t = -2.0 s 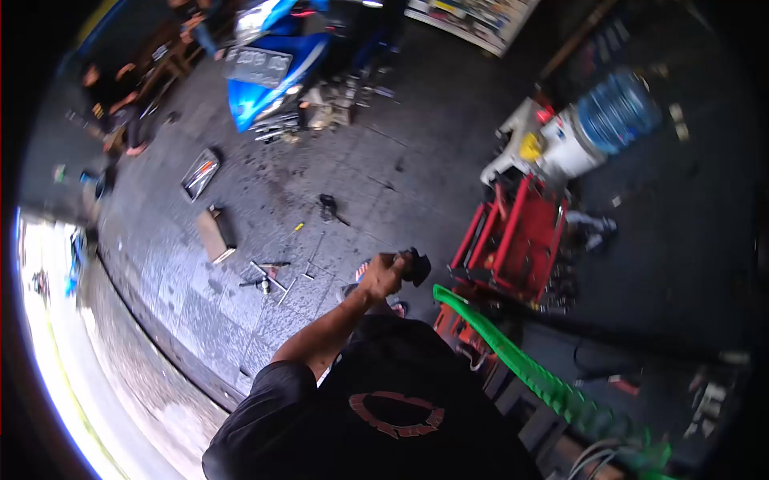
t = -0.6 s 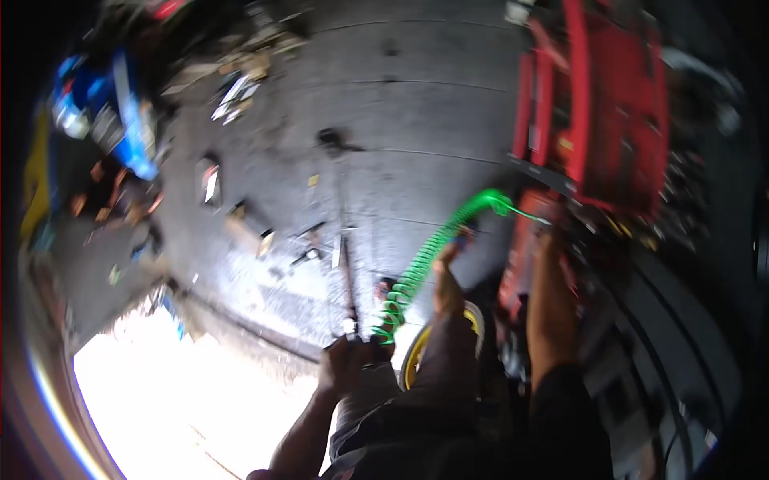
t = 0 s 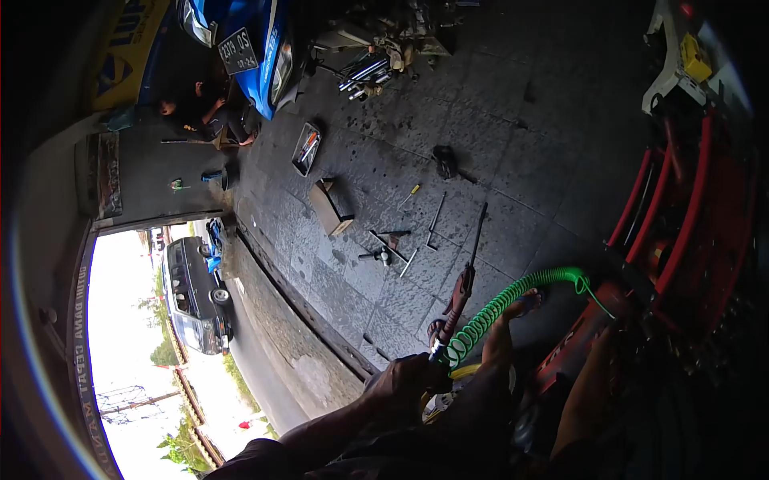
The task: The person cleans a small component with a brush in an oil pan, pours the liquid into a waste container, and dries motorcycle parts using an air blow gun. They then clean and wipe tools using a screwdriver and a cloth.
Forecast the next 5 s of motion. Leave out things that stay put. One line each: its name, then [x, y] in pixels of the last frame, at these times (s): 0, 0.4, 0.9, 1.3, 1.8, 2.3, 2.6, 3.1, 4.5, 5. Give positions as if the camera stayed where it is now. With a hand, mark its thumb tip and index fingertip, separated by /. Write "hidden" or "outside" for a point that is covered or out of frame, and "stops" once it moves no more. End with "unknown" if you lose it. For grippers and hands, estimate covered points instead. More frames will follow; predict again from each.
small dark metal component: [430, 377] [436, 375] [404, 344] [285, 275] [262, 226] [261, 223] [260, 216] [258, 219] [260, 220] [263, 226]
air blow gun: [459, 295] [467, 297] [390, 247] [325, 237] [315, 151] [327, 102] [326, 101] [327, 96] stops
green coiled air hose: [500, 302] [503, 299] [461, 279] [393, 272] [362, 183] [348, 140] [339, 140] [336, 139] [341, 136] [342, 135]
left hand: [442, 373]/[434, 373] [441, 374]/[438, 367] [410, 340]/[411, 335] [281, 269]/[291, 264] [257, 219]/[266, 227] [260, 219]/[263, 225] [261, 212]/[263, 217] [260, 215]/[261, 221] [261, 216]/[264, 222] [265, 222]/[268, 228]
right hand: [607, 318]/[617, 316] [625, 318]/[629, 316] [373, 268]/[388, 249] [320, 237]/[331, 238] [310, 150]/[320, 148] [323, 104]/[330, 104] [322, 100]/[330, 99] [323, 96]/[330, 94] stops

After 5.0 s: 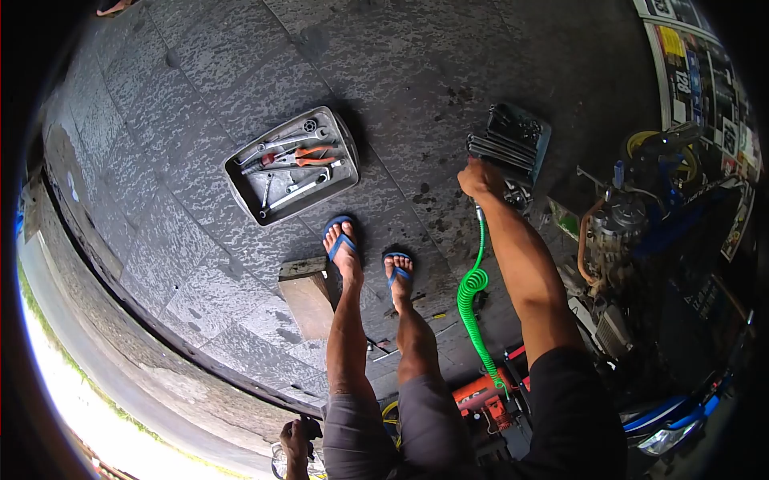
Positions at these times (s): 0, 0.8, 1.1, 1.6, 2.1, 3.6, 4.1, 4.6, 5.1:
small dark metal component: [309, 430] [294, 428] [314, 435] [327, 446] [339, 445] [351, 442] [345, 455] [374, 448] [356, 447]
air blow gun: [475, 172] [515, 190] [516, 167] [538, 176] [524, 144] [535, 226] [530, 226] [483, 233] [428, 189]
green coiled air hose: [469, 306] [481, 307] [509, 292] [531, 282] [543, 261] [536, 309] [512, 308] [563, 287] [550, 295]
left hand: [297, 417]/[304, 421] [282, 415]/[290, 419] [299, 421]/[309, 425] [309, 431]/[322, 439] [324, 430]/[339, 439] [337, 427]/[348, 435] [329, 440]/[342, 448] [355, 431]/[373, 442] [338, 434]/[354, 444]
right hand: [469, 167]/[476, 170] [514, 179]/[514, 182] [513, 160]/[513, 168] [538, 166]/[535, 171] [525, 140]/[522, 148] [532, 221]/[528, 236] [529, 222]/[525, 231] [488, 238]/[490, 243] [432, 186]/[440, 182]

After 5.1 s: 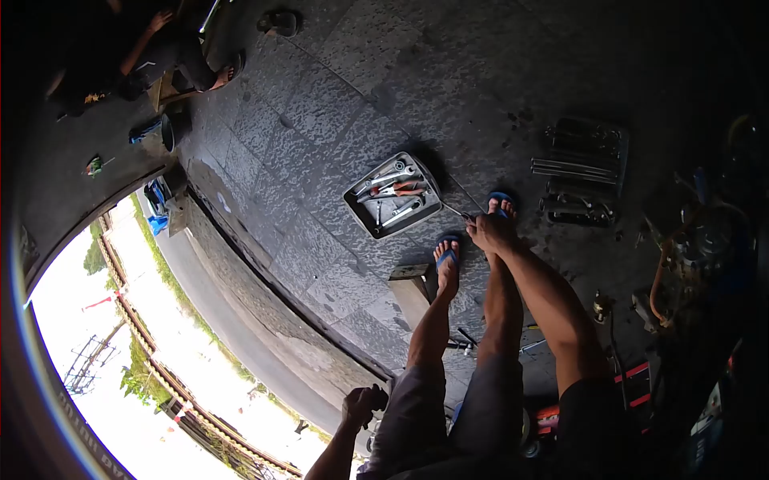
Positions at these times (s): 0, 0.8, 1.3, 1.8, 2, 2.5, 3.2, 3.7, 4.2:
small dark metal component: [376, 398] [362, 398] [328, 337] [444, 387] [467, 392] [539, 470] [581, 437] stops
air blow gun: [471, 221] [458, 239] [475, 456] outside outside outside outside outside outside
green coiled air hose: [584, 319] [573, 309] [574, 383] [539, 428] [534, 429] [541, 426] [537, 434] [536, 443] [529, 425]
left hand: [366, 384]/[377, 397] [358, 387]/[367, 396] [330, 323]/[337, 329] [458, 392]/[449, 380] [475, 396]/[470, 386] [549, 473]/[549, 468] [587, 434]/[593, 431] stops
right hand: [472, 219]/[485, 213] [455, 247]/[467, 242] [469, 457]/[486, 449] outside outside outside outside outside outside

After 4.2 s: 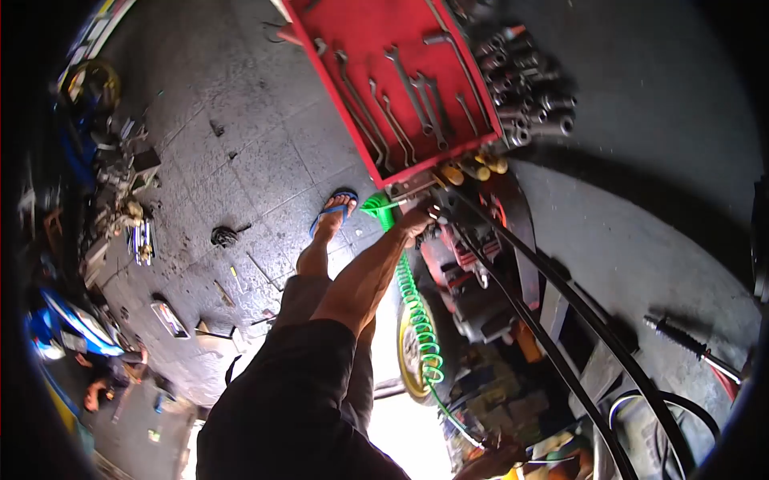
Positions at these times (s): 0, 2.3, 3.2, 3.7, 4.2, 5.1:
small dark metal component: [430, 216] hidden [290, 454] [229, 457] [169, 434] [130, 396]
green coiled air hose: [415, 306] [752, 271] [514, 282] stops
left hand: [437, 214]/[443, 199] [217, 254]/[227, 248] [261, 455]/[276, 445] [209, 454]/[217, 439] [162, 432]/[171, 424] [123, 387]/[128, 390]

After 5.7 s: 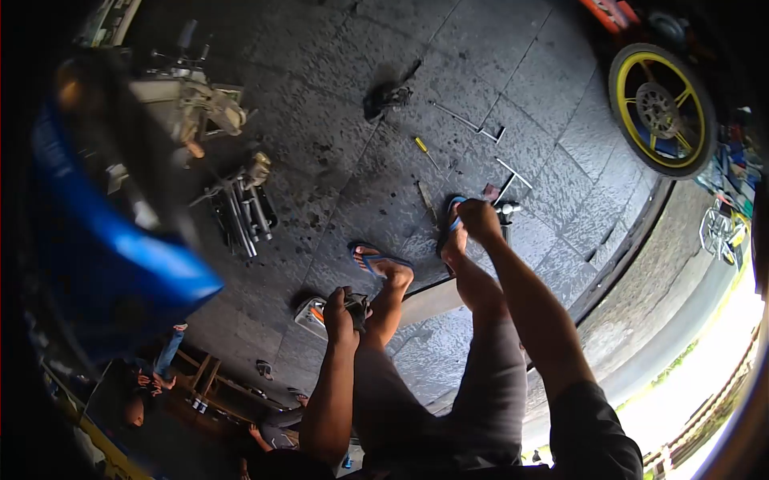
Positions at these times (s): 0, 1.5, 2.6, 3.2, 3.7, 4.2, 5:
small dark metal component: [354, 310] [376, 305] [380, 256] [356, 261] [363, 298] [343, 291] [422, 262]
yellow-handled screwdriver: [424, 149] [424, 149] [419, 158] [403, 259] [380, 289] [394, 288] [421, 269]
wooden-handled brush: [427, 200] [423, 173] [480, 163] stops
left hand: [342, 287]/[353, 287] [376, 308]/[366, 305] [362, 254]/[370, 241] [354, 256]/[363, 255] [363, 300]/[369, 288] [333, 293]/[341, 280] [426, 269]/[418, 260]
right hand: [457, 212]/[459, 211] [439, 190]/[443, 181] [426, 166]/[427, 162] [396, 265]/[396, 259] [386, 304]/[387, 300] [399, 298]/[397, 296] [412, 272]/[416, 267]

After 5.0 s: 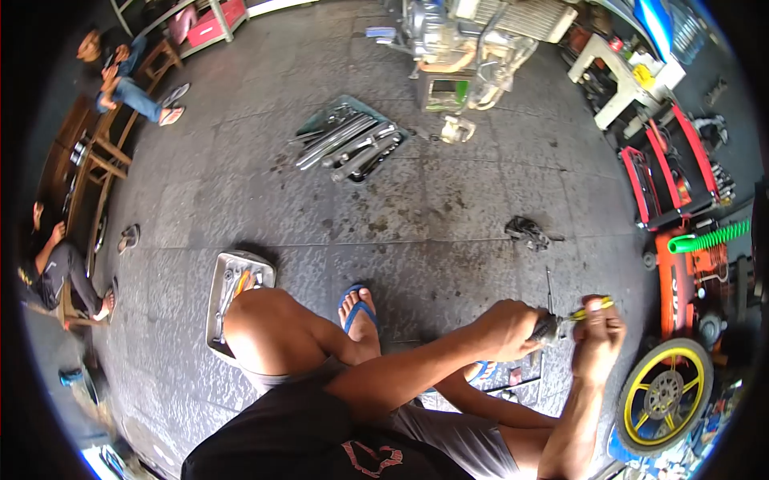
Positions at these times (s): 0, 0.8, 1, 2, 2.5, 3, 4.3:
small dark metal component: [544, 326] [504, 330] [531, 307] [240, 329] [541, 242] [531, 303] [524, 336]
yellow-handled screwdriver: [577, 314] [630, 307] [614, 304] hidden hidden hidden hidden
black-handled hammer: [510, 398] [510, 398] [510, 398] [510, 398] [510, 398] [494, 422] [507, 393]
left hand: [536, 340]/[541, 323] [515, 336]/[509, 330] [542, 320]/[541, 318] [245, 327]/[241, 327] [575, 162]/[582, 204] [538, 305]/[540, 294] [537, 327]/[532, 329]
right hand: [592, 296]/[583, 304] [663, 287]/[650, 290] [652, 279]/[644, 281] [593, 302]/[591, 284] [556, 226]/[578, 190] [546, 393]/[537, 393] [520, 411]/[510, 420]

